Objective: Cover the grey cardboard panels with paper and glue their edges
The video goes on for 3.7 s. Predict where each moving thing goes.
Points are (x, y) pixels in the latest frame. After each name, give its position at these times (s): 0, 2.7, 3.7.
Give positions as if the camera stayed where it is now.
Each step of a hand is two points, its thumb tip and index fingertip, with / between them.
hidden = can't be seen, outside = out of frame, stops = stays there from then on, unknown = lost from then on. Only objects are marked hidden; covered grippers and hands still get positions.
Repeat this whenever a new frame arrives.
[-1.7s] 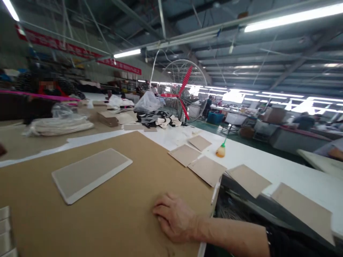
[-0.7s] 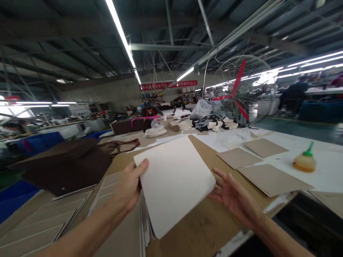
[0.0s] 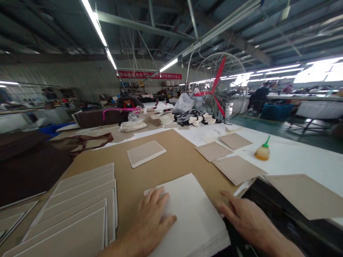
stack of white sheets: (188, 218) (172, 184) (172, 184)
grey cardboard panel: (214, 151) (187, 207) (177, 215)
left hand: (170, 219)/(168, 197) (145, 206)/(144, 220) (145, 218)/(149, 208)

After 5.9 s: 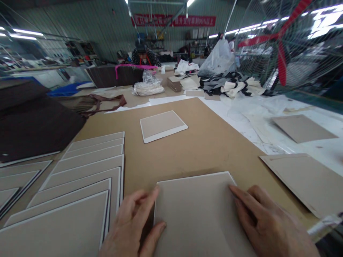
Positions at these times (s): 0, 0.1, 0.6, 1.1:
grey cardboard panel: (198, 220) (202, 222) (211, 221) (211, 223)
left hand: (158, 221)/(164, 195) (164, 231)/(177, 210) outside/(185, 234) outside/(185, 235)
right hand: (236, 204)/(227, 188) (233, 208)/(216, 190) (236, 179)/(226, 176) (229, 175)/(223, 172)

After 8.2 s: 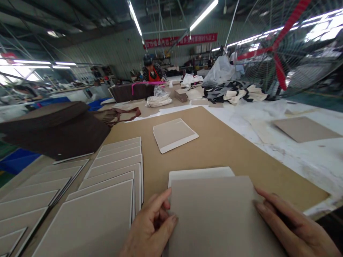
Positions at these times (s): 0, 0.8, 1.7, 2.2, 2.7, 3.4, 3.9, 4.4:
grey cardboard panel: (217, 220) (205, 202) (203, 195) (202, 197) (202, 197) (210, 205) (211, 205) (214, 213)
left hand: (171, 215)/(172, 192) (170, 199)/(171, 182) (171, 200)/(173, 182) (170, 197)/(171, 182) (170, 196)/(169, 183) (195, 241)/(187, 204) (197, 241)/(186, 201) (175, 204)/(154, 177)
right hand: (259, 208)/(254, 192) (237, 190)/(236, 179) unknown

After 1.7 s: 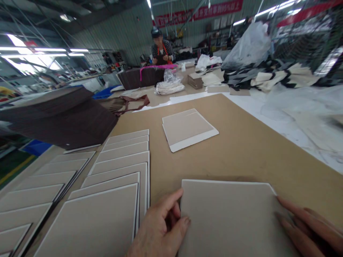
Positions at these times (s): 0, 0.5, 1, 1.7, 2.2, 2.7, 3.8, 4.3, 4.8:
grey cardboard panel: (230, 223) (231, 224) (231, 224) (245, 247) (249, 251) outside (193, 141) (195, 140) (193, 144)
left hand: (184, 219)/(186, 192) (183, 215)/(183, 191) (182, 213)/(181, 192) outside/(205, 228) outside/(205, 224) outside/(163, 191) (175, 133)/(173, 133) (182, 141)/(174, 134) (199, 210)/(183, 172)

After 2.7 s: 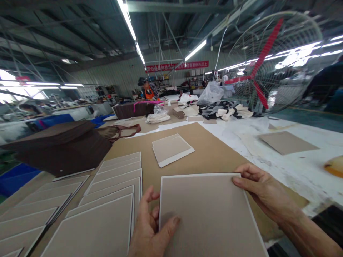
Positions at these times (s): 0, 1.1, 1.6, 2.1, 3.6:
grey cardboard panel: (206, 218) (177, 158) (178, 156) (175, 158) (175, 158)
left hand: (173, 211)/(155, 189) (164, 153)/(162, 154) (169, 158)/(163, 153) (182, 208)/(170, 182) (196, 213)/(194, 192)

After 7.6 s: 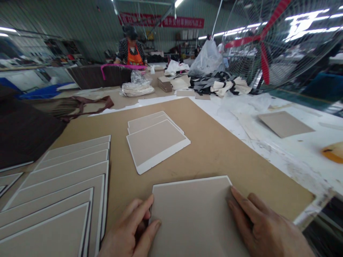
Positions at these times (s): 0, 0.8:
grey cardboard panel: (196, 220) (209, 229)
left hand: (154, 218)/(157, 197) outside/(173, 220)
right hand: (234, 207)/(228, 192) (230, 184)/(224, 184)

